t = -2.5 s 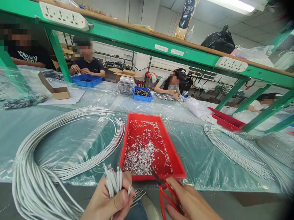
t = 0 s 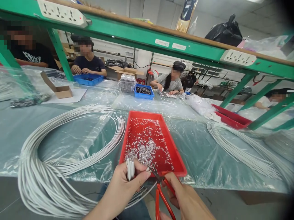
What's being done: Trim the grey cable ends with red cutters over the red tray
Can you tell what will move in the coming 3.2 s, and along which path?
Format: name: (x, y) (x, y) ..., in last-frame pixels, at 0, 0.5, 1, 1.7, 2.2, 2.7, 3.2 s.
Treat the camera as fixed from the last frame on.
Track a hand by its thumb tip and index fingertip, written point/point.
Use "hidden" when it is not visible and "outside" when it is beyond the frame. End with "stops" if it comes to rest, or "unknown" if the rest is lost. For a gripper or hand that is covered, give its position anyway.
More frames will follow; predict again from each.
red-handled cutters: (160, 185) (161, 176) (160, 179) (161, 179) (157, 180) (162, 171) (163, 181)
left hand: (150, 171)/(144, 175) (147, 166)/(149, 176) (142, 168)/(142, 174) (143, 164)/(145, 172) (142, 167)/(137, 170) (146, 163)/(150, 163) (148, 163)/(142, 168)
right hand: (162, 211)/(160, 186) (146, 179)/(147, 175) (141, 175)/(147, 179) (145, 170)/(147, 173) (143, 168)/(141, 179) (145, 164)/(145, 168) (162, 180)/(161, 182)

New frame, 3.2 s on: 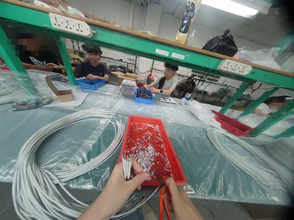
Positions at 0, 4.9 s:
red-handled cutters: (163, 191) (152, 188)
coiled bundle of grey cables: (39, 174) (21, 185)
left hand: (147, 171)/(141, 176) (137, 183)/(136, 189)
right hand: (161, 190)/(160, 192) (132, 195)/(141, 195)

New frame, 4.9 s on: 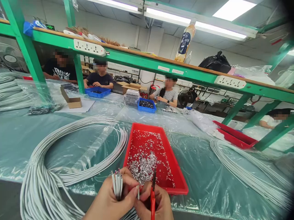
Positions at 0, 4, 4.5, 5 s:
red-handled cutters: (153, 194) (156, 198) (172, 204) (167, 208)
left hand: (139, 185)/(139, 192) (141, 189)/(135, 196) (145, 155)/(145, 150) (148, 180)/(141, 189)
right hand: (134, 201)/(142, 202) (140, 206)/(138, 200) (154, 199)/(153, 201) unknown

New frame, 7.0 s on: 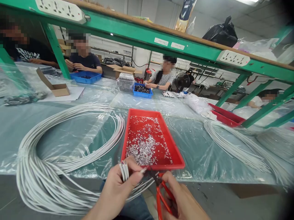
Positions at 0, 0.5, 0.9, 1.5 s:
red-handled cutters: (160, 188) (163, 177) (167, 181) (163, 184)
coiled bundle of grey cables: (41, 166) (39, 169) (35, 175) (34, 179)
left hand: (141, 172)/(140, 178) (146, 172)/(150, 178) (146, 170)/(152, 176) (139, 173)/(141, 177)
right hand: (160, 199)/(158, 183) (144, 179)/(145, 177) (146, 177)/(145, 183) (141, 176)/(143, 180)

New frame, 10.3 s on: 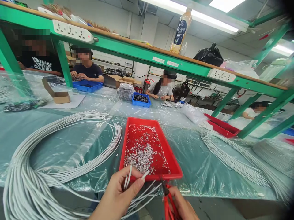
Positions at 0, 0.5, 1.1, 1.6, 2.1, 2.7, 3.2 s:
red-handled cutters: hidden hidden (160, 193) (166, 194) (152, 207) (157, 200) (164, 199)
coiled bundle of grey cables: (31, 177) (34, 174) (39, 175) (36, 179) (32, 187) (33, 184) (35, 180)
left hand: (146, 176)/(140, 183) (144, 186)/(146, 188) (135, 192)/(136, 196) (137, 177)/(141, 184) (136, 190)/(133, 199) (139, 186)/(137, 192) (137, 150)/(139, 150)

